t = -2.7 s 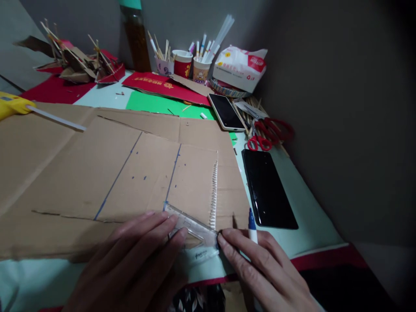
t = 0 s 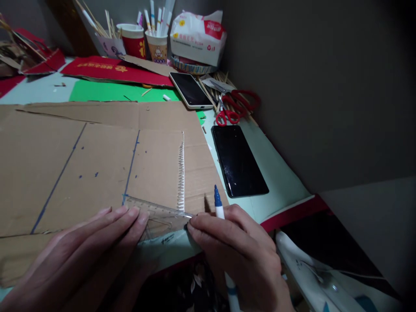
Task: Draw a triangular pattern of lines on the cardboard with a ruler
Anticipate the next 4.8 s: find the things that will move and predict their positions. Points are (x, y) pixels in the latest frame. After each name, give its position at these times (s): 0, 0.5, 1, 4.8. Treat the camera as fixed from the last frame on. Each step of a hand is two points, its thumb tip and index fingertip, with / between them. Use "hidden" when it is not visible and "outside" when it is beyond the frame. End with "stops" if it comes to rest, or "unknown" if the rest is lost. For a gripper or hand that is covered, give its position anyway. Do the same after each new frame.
white marker with blue tip: (225, 247) (225, 251) (227, 253) (166, 182)
right hand: (200, 230)/(186, 232) (197, 238)/(185, 238) (203, 235)/(186, 237) (119, 190)/(134, 197)

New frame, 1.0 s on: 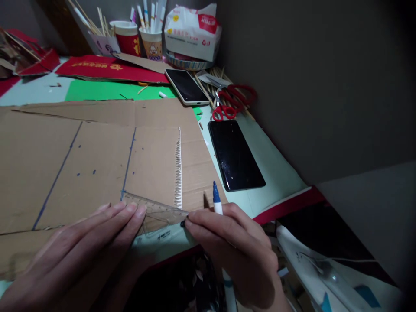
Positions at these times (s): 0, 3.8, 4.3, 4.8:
white marker with blue tip: (223, 244) (161, 176) (166, 180) (179, 180)
right hand: (200, 227)/(184, 229) (116, 185)/(131, 192) (121, 183)/(132, 195) (134, 185)/(148, 197)

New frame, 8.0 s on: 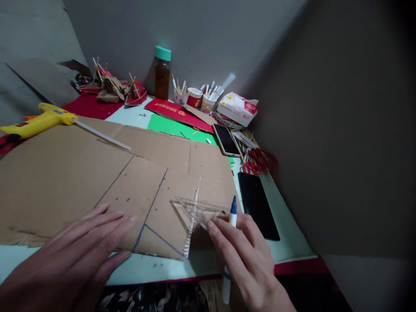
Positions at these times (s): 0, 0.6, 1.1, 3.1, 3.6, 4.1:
clear triangular ruler: (202, 213) (193, 204) (187, 223) (185, 227) stops
white marker with blue tip: (229, 250) (223, 227) (205, 238) (231, 239) hidden hidden
cardboard piece with blue lines: (120, 198) (115, 200) (111, 203) (120, 196) stops
right hand: (224, 240)/(204, 226) (214, 220)/(198, 209) (194, 248)/(180, 240) (217, 235)/(208, 219) unknown

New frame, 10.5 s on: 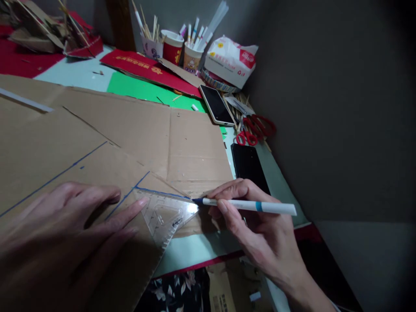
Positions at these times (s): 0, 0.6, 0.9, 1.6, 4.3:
clear triangular ruler: hidden (162, 218) (160, 225) (154, 235) (161, 222)
white marker with blue tip: (248, 205) (212, 231) (218, 253) (227, 266) (220, 276)
cardboard piece with blue lines: (65, 183) (65, 183) (56, 207) (89, 194) hidden
right hand: (216, 197)/(216, 210) (186, 236)/(180, 221) (203, 249)/(185, 239) (200, 240)/(190, 250) (208, 260)/(186, 257)

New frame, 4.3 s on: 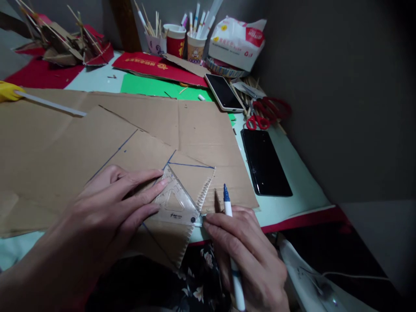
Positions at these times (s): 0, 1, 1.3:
white marker with blue tip: (233, 248) (218, 172) (209, 170)
right hand: (220, 235)/(200, 231) (198, 169)/(190, 171) (191, 169)/(184, 169)

